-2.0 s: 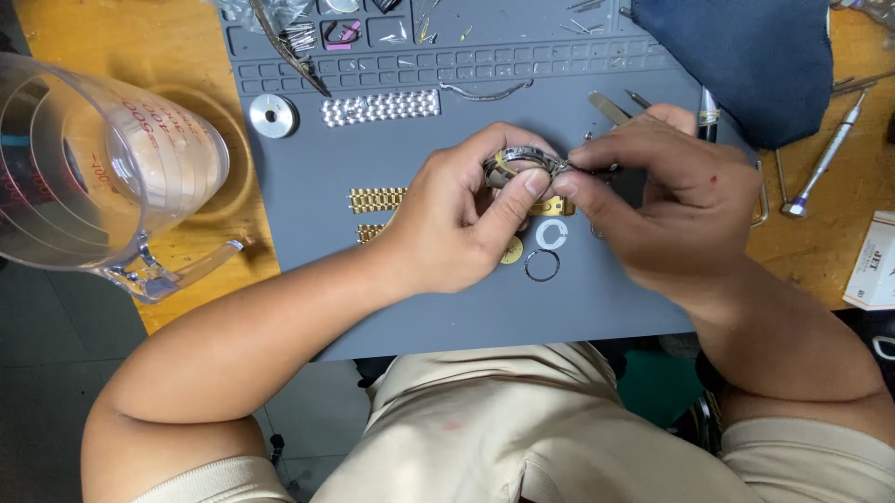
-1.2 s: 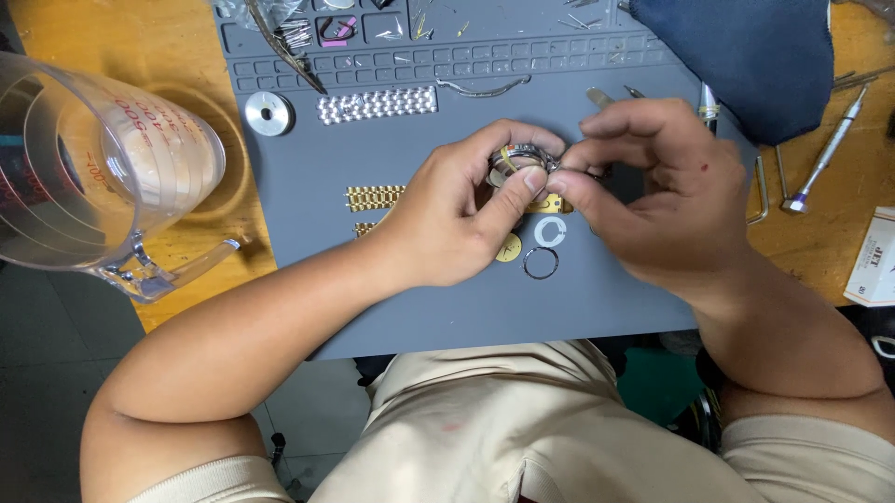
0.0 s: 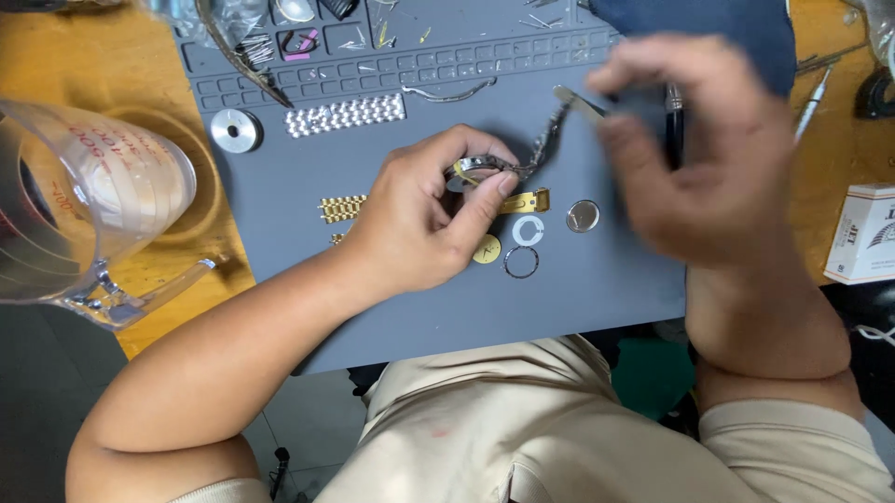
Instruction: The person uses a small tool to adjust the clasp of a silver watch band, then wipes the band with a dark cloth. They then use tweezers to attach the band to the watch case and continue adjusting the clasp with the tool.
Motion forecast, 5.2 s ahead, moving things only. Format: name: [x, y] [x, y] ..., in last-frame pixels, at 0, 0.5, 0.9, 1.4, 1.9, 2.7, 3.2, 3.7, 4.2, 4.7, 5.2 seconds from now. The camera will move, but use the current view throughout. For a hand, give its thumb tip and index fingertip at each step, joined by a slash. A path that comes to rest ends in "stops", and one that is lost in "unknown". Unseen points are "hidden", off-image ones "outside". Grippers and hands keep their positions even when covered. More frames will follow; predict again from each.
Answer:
silver wristwatch: [480, 169] [482, 162] [480, 163] [476, 154] [466, 142] [461, 135] [457, 130] [457, 130] [452, 133] [449, 130] [469, 152]
dark pen-shaped spring bar tool: hidden [664, 190] [663, 184] [751, 197] [667, 203] [612, 187] [602, 189] [603, 196] [587, 215] [612, 175] [565, 173]
left hand: [509, 179]/[509, 172] [508, 168]/[503, 158] [507, 169]/[503, 160] [506, 162]/[500, 153] [494, 149]/[494, 143] [490, 140]/[490, 134] [489, 136]/[489, 130] [489, 138]/[490, 132] [489, 140]/[491, 135] [488, 132]/[486, 132] [504, 167]/[508, 163]
right hand: [611, 106]/[612, 65] [640, 201]/[648, 177] [667, 204]/[641, 153] [678, 150]/[664, 74] [567, 188]/[552, 164] [536, 177]/[537, 154] [532, 174]/[533, 155] [531, 177]/[532, 158] [524, 180]/[517, 171] [583, 144]/[577, 138] [528, 188]/[529, 158]

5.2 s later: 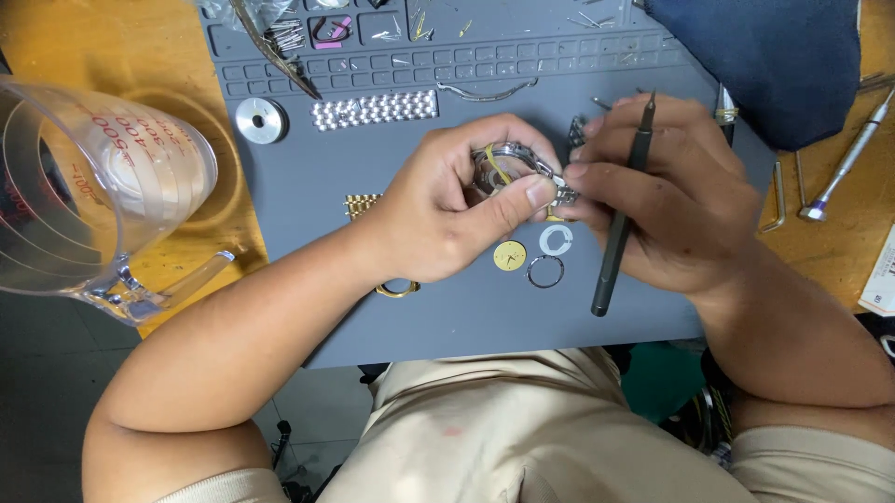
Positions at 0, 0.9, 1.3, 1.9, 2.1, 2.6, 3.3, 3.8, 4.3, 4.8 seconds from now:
silver wristwatch: [510, 168] [517, 162] [516, 160] [517, 221] [503, 314] [209, 269] outside [91, 340] [214, 299] [368, 230]
dark pen-shaped spring bar tool: [624, 210] [623, 205] [619, 201] [685, 270] [674, 297] [689, 237] [653, 194] stops
silver link watch band piece: [375, 109] [375, 109] [375, 109] [375, 109] [375, 109] [375, 109] [364, 128] [419, 118] [477, 108] [539, 98]
left hand: [548, 187]/[551, 181] [555, 180]/[553, 175] [553, 171]/[555, 171] [549, 206]/[551, 179] [551, 278]/[553, 261] [315, 157]/[306, 148] [207, 204]/[163, 155] [275, 235]/[208, 144] [305, 211]/[287, 170] [410, 198]/[377, 155]
right hand: [571, 210]/[574, 178] [578, 200]/[578, 164] [576, 186]/[579, 157] [589, 210]/[609, 204] [568, 256]/[606, 240] [677, 199]/[679, 190] [363, 152]/[363, 135] [381, 143]/[396, 152] [388, 162]/[390, 150] [554, 110]/[557, 106]

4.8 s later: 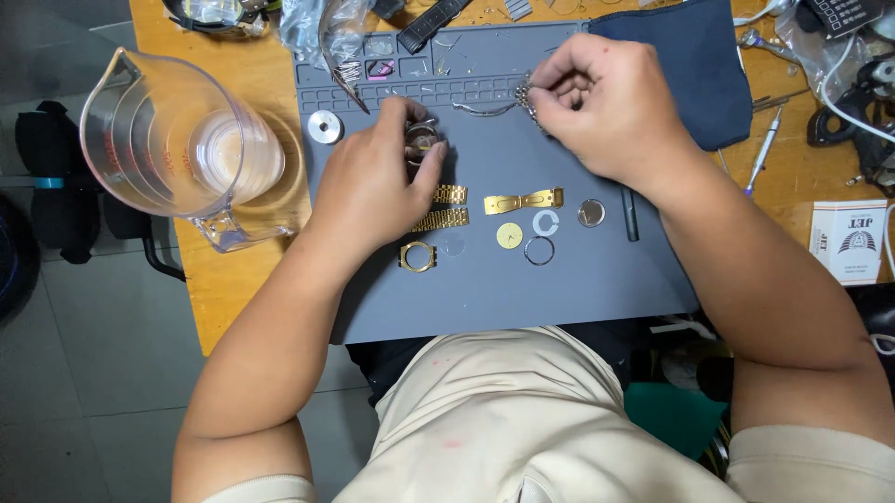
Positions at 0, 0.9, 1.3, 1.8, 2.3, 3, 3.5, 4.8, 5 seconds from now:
silver link watch band piece: [526, 96] [539, 135] [485, 106] [511, 111] [492, 97] [544, 140] [539, 158] hidden hidden
dark navy cloth: [685, 66] [685, 66] [685, 66] [685, 50] [714, 39] [570, 143] [542, 147] [597, 165] [599, 185]
small silver end link: hidden [542, 106] [539, 121] [536, 138] stops
left hand: [439, 152]/[417, 123] [546, 146]/[548, 150] [487, 91]/[500, 103] [508, 117]/[515, 118] [500, 106]/[499, 113] [531, 148]/[556, 132] [545, 159]/[560, 145] [557, 176]/[572, 121] [555, 174]/[570, 125]
right hand: [536, 93]/[538, 89] [556, 118]/[576, 99] [545, 134]/[541, 150] [626, 65]/[638, 19] [825, 6]/outside [620, 134]/[602, 105] [574, 172]/[572, 123] [636, 113]/[604, 98] [658, 99]/[605, 145]

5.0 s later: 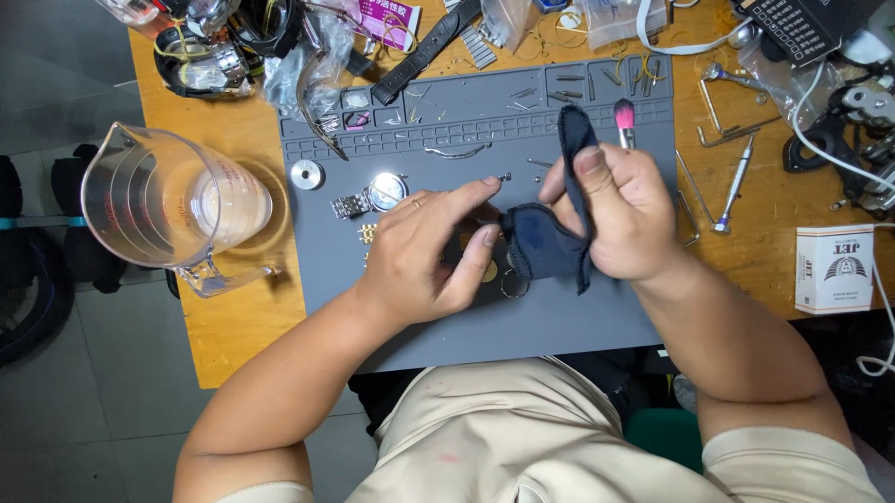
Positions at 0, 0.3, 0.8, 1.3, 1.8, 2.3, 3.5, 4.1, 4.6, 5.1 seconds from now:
silver link watch band piece: hidden hidden hidden hidden hidden [468, 259] [452, 209] hidden hidden hidden
dark navy cloth: [551, 226] [520, 227] [518, 246] [537, 236] [513, 229] [502, 225] [498, 229] [487, 226] stops
left hand: [486, 226]/[495, 182] [475, 215]/[475, 164] [471, 207]/[483, 172] [472, 206]/[481, 179] [462, 200]/[481, 177] [458, 207]/[496, 200] [482, 214]/[477, 212] [494, 210]/[483, 209] [465, 198]/[463, 212] [472, 200]/[474, 194]
right hand: [587, 151]/[547, 191] [538, 183]/[508, 166] [534, 191]/[514, 185] [536, 201]/[536, 221] [528, 178]/[516, 209] [506, 200]/[497, 158] [498, 205]/[491, 203] [504, 218]/[509, 212] [503, 212]/[497, 222] [504, 214]/[494, 207]

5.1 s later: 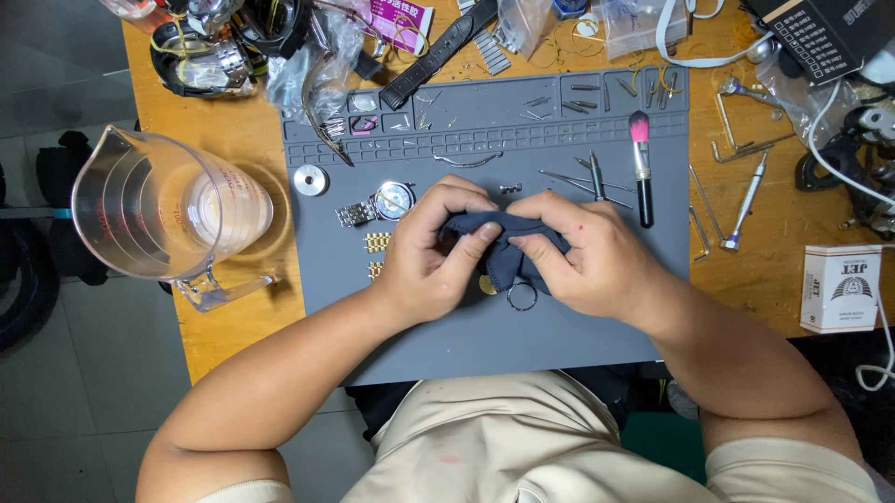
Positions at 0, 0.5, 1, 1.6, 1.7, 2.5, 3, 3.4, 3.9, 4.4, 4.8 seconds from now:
left hand: [491, 221]/[493, 214] [483, 206]/[495, 198] [483, 205]/[487, 187] [478, 211]/[482, 193] [500, 226]/[498, 213] [476, 199]/[490, 197] [469, 205]/[475, 208] [485, 201]/[490, 193] [498, 224]/[500, 213] [492, 243]/[494, 188] [491, 202]/[499, 218]
right hand: [522, 234]/[512, 226] [525, 221]/[534, 237] [528, 216]/[536, 238] [514, 230]/[507, 214] [507, 251]/[515, 223] [533, 217]/[507, 205] [528, 216]/[521, 227] [530, 223]/[515, 222] [514, 229]/[513, 229] [536, 221]/[535, 230] [519, 221]/[513, 228]

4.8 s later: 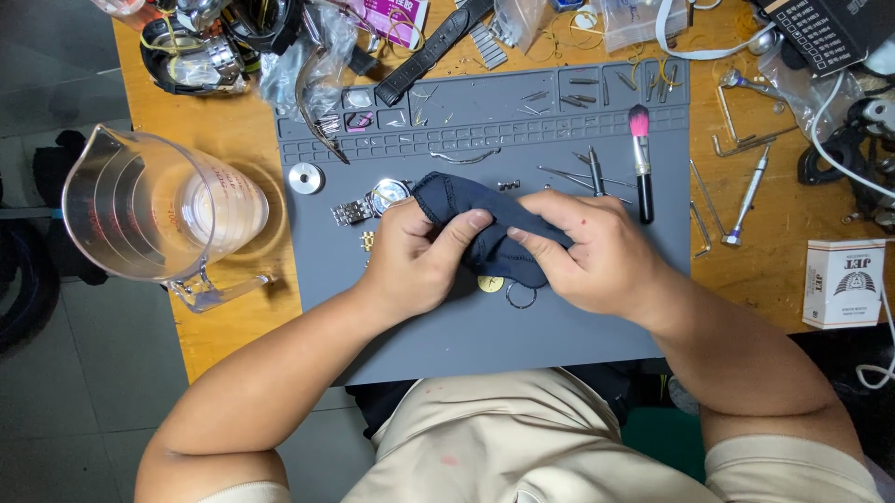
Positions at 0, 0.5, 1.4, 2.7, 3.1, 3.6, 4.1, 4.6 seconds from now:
dark navy cloth: [489, 228] [482, 238] [483, 220] [475, 209] [488, 219] [497, 230] [497, 242] [490, 221]
left hand: [488, 199]/[496, 215] [492, 237]/[490, 247] [462, 196]/[448, 198] [452, 179]/[446, 184] [481, 207]/[481, 211] [483, 210]/[475, 232] [493, 228]/[487, 248] [472, 196]/[467, 219]
right hand: [517, 218]/[510, 226] [516, 239]/[512, 239] [522, 212]/[532, 230] [520, 207]/[534, 237] [502, 240]/[502, 209] [520, 225]/[513, 226] [505, 243]/[520, 252] [514, 232]/[512, 234]

